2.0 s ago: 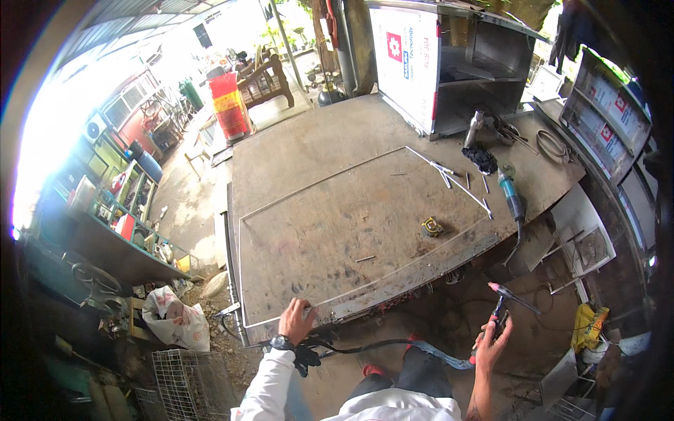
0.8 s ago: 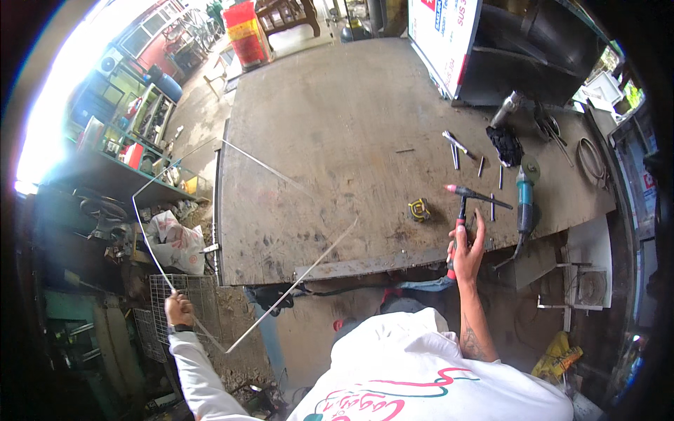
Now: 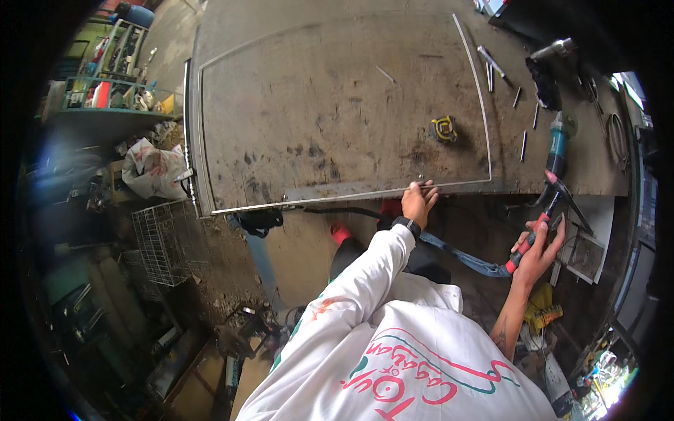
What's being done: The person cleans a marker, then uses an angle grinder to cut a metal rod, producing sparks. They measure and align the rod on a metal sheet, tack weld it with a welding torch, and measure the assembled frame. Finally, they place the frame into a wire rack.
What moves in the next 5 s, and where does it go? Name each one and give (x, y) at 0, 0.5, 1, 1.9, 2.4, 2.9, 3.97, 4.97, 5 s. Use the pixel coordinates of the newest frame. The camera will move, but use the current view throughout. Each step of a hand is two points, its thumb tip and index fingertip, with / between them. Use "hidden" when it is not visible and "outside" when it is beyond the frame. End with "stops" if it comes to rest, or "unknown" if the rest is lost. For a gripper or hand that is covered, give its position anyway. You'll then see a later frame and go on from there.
rectangular metal rod frame: (342, 111) (338, 120) (329, 139) (333, 140) stops
red and black welding torch: (546, 216) (437, 210) (385, 209) stops
left hand: (413, 182)/(423, 183) (295, 211)/(282, 201) (272, 199)/(267, 196) stops
right hand: (545, 223)/(559, 212) (433, 218)/(450, 196) (379, 219)/(392, 197) (373, 222)/(383, 200) (370, 222)/(381, 201) (372, 223)/(383, 201) (371, 221)/(382, 200) (373, 224)/(386, 204) (374, 224)/(388, 204)

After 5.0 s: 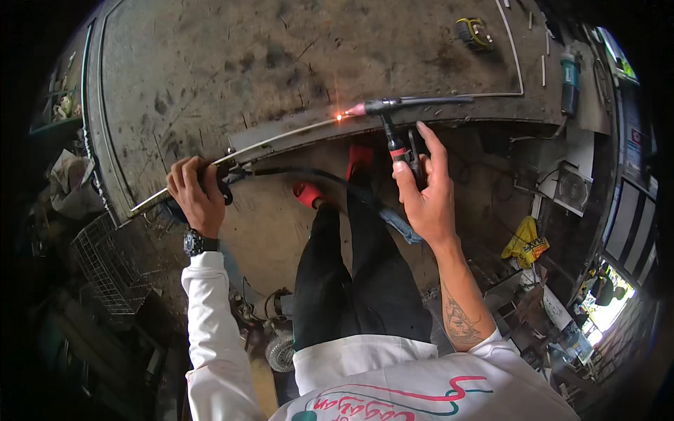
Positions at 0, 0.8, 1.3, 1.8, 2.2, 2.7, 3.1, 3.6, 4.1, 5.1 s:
red and black welding torch: (397, 146) (517, 75) (516, 75) (543, 80) stops
right hand: (404, 165)/(418, 131) (508, 69)/(503, 72) (524, 66)/(531, 69) unknown

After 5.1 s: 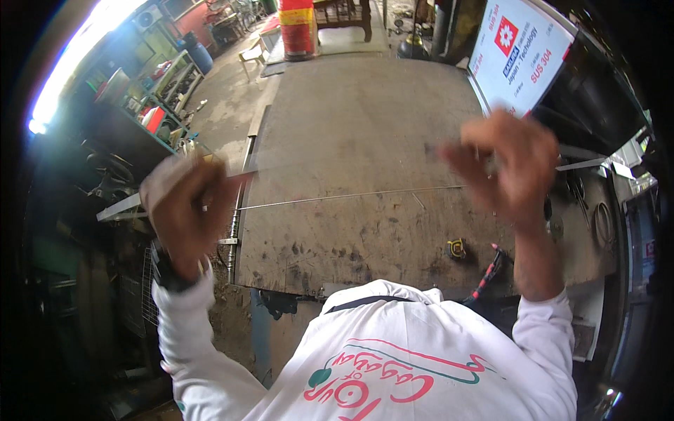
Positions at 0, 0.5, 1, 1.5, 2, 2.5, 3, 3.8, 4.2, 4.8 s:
rectangular metal rod frame: (358, 179) (374, 249) (366, 240) (367, 228) (362, 215) (364, 214) (358, 211) (364, 206) stops
yellow and black tape measure: (457, 248) (457, 248) (457, 248) (457, 248) (457, 248) (457, 248) (457, 248) (421, 255) (384, 271) (354, 288)
left hand: (242, 171)/(219, 173) (326, 327)/(301, 328) (339, 314)/(312, 319) (334, 303)/(317, 305) (312, 284)/(309, 282) (294, 284)/(295, 290) (305, 276)/(293, 280) (370, 280)/(372, 276) (374, 281)/(377, 271) (343, 281)/(344, 280)
right hand: (428, 160)/(471, 150) (399, 322)/(421, 315) (389, 306)/(413, 306) (392, 297)/(407, 296) (398, 297)/(394, 293) (439, 288)/(443, 281) (437, 283)/(441, 279) (420, 268)/(416, 245) (393, 274)/(391, 255) (346, 299)/(355, 284)

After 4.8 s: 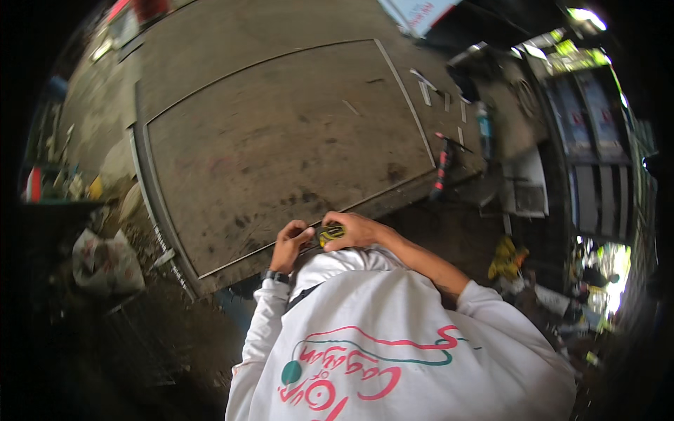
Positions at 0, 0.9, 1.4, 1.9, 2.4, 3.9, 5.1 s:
yellow and black tape measure: (332, 234) (311, 226) (391, 203) (402, 197) (404, 189) (324, 217) (338, 127)
left hand: (312, 231)/(311, 229) (274, 224)/(278, 219) (241, 213)/(250, 211) (298, 251)/(296, 250) (316, 235)/(315, 235) (199, 271)/(193, 265) (232, 227)/(229, 225)
right hand: (329, 249)/(326, 228) (312, 244)/(311, 223) (379, 215)/(377, 203) (394, 211)/(386, 198) (393, 199)/(387, 186) (318, 229)/(327, 211) (327, 139)/(337, 131)

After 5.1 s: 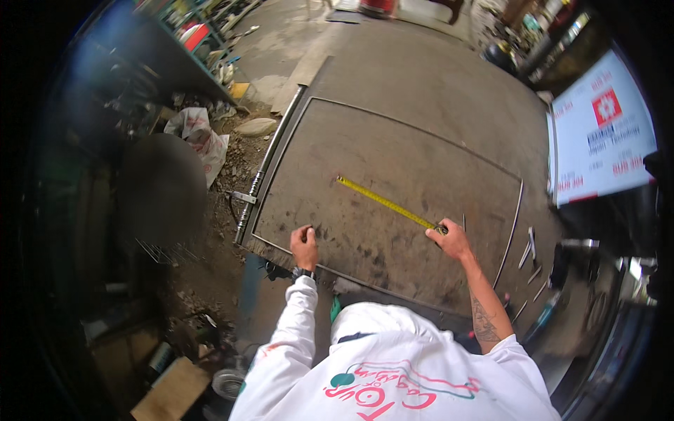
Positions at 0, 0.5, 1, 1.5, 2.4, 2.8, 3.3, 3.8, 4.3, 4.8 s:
yellow and black tape measure: (441, 229) (393, 119) (427, 139) (536, 197) (533, 194) (532, 193) (531, 194) (532, 219) (515, 319) (500, 321)
left hand: (310, 228)/(308, 225) (305, 110)/(300, 105) (283, 117)/(289, 115) (257, 118)/(255, 115) (270, 113)/(267, 110) (276, 109)/(273, 105) (278, 106)/(275, 102) (260, 117)/(259, 112) (242, 224)/(242, 222) (223, 223)/(222, 220)
right hand: (427, 231)/(439, 229) (382, 120)/(396, 121) (421, 144)/(429, 142) (530, 196)/(535, 189) (526, 190)/(534, 187) (526, 189)/(535, 190) (525, 189)/(534, 187) (526, 214)/(533, 210) (510, 322)/(515, 315) (494, 323)/(498, 315)

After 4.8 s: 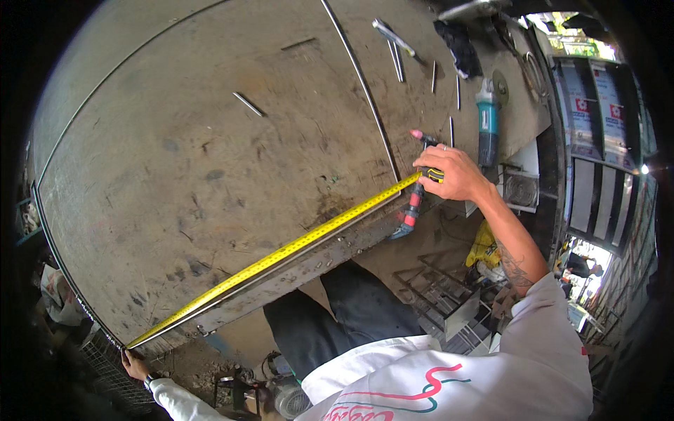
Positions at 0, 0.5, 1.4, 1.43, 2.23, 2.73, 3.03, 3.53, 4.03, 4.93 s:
rectangular metal rod frame: (200, 142) (200, 142) (200, 142) (200, 142) (200, 142) (200, 142) (200, 142) (200, 142) (200, 142) (148, 171)
yellow and black tape measure: (432, 174) (429, 185) (414, 187) (412, 187) (408, 184) (407, 184) (406, 183) (417, 195) (381, 258) hidden
left hand: (121, 348)/(119, 346) (118, 340)/(117, 342) (111, 351)/(111, 353) (110, 350)/(110, 351) (110, 343)/(109, 344) (112, 341)/(110, 346) (114, 343)/(112, 347) (114, 347)/(112, 348) (142, 321)/(135, 313) (79, 352)/(75, 342)
right hand: (424, 182)/(421, 167) (422, 191)/(423, 177) (408, 193)/(411, 179) (408, 193)/(411, 179) (403, 186)/(410, 176) (404, 186)/(408, 176) (403, 185)/(409, 175) (415, 202)/(411, 185) (374, 264)/(374, 228) (390, 124)/(413, 92)

